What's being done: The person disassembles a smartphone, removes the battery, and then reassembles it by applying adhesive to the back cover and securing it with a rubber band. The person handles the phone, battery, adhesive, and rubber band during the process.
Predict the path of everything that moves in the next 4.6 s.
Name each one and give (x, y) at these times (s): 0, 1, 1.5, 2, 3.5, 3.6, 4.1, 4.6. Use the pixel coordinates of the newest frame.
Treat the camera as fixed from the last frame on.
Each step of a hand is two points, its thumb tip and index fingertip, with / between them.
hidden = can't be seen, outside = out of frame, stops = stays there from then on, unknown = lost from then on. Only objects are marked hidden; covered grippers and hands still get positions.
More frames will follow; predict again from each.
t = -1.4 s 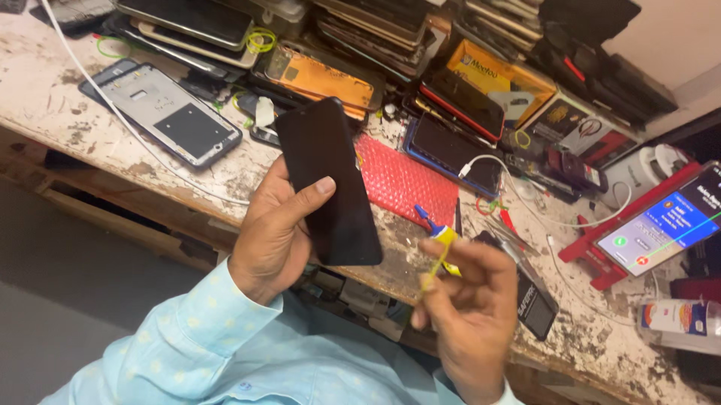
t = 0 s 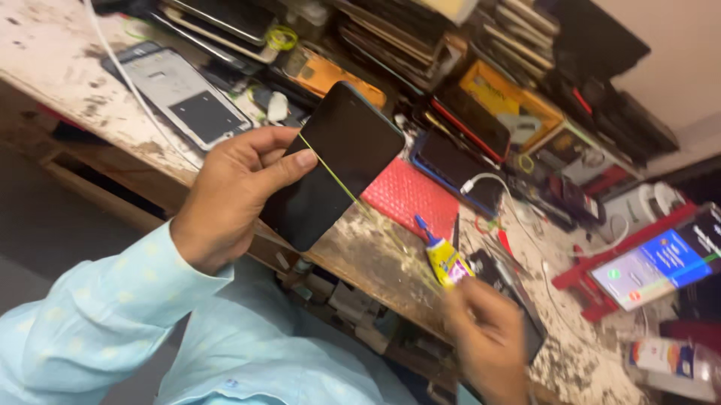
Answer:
black smartphone: (332, 166) (373, 223) (366, 255) (346, 271) (320, 245) (323, 243) (326, 203) (283, 200)
yellow-green rubber band: (330, 171) (391, 217) (379, 256) (367, 247) (290, 277) (293, 274) (304, 234) (259, 236)
red rubber band: (484, 225) (484, 225) (484, 225) (484, 225) hidden (511, 213) (526, 202) hidden
left hand: (307, 158)/(318, 145) (351, 210)/(373, 197) (354, 257)/(362, 232) (333, 249)/(348, 233) (289, 257)/(310, 231) (293, 254)/(311, 227) (313, 225)/(316, 163) (265, 225)/(255, 154)
right hand: (447, 292)/(441, 309) (536, 376)/(530, 294) (356, 334)/(388, 274) (382, 296)/(428, 260) (502, 237)/(504, 232) (519, 226)/(519, 222) (535, 214)/(536, 212) (544, 181)/(544, 173)

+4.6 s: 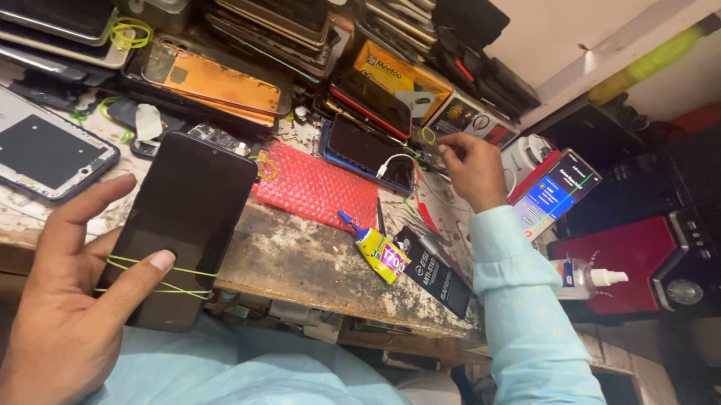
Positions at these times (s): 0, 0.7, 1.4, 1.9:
black smartphone: (180, 231) (238, 251) (172, 268) (188, 256)
yellow-green rubber band: (160, 279) (205, 297) (152, 313) (164, 301)
small green rubber band: (291, 116) hidden hidden (313, 94)
left hand: (164, 265)/(128, 184) (220, 282)/(208, 200) (152, 295)/(125, 226) (174, 283)/(169, 227)
right hand: (443, 149)/(442, 141) (272, 294)/(267, 258) (297, 118)/(301, 109) (318, 93)/(319, 92)

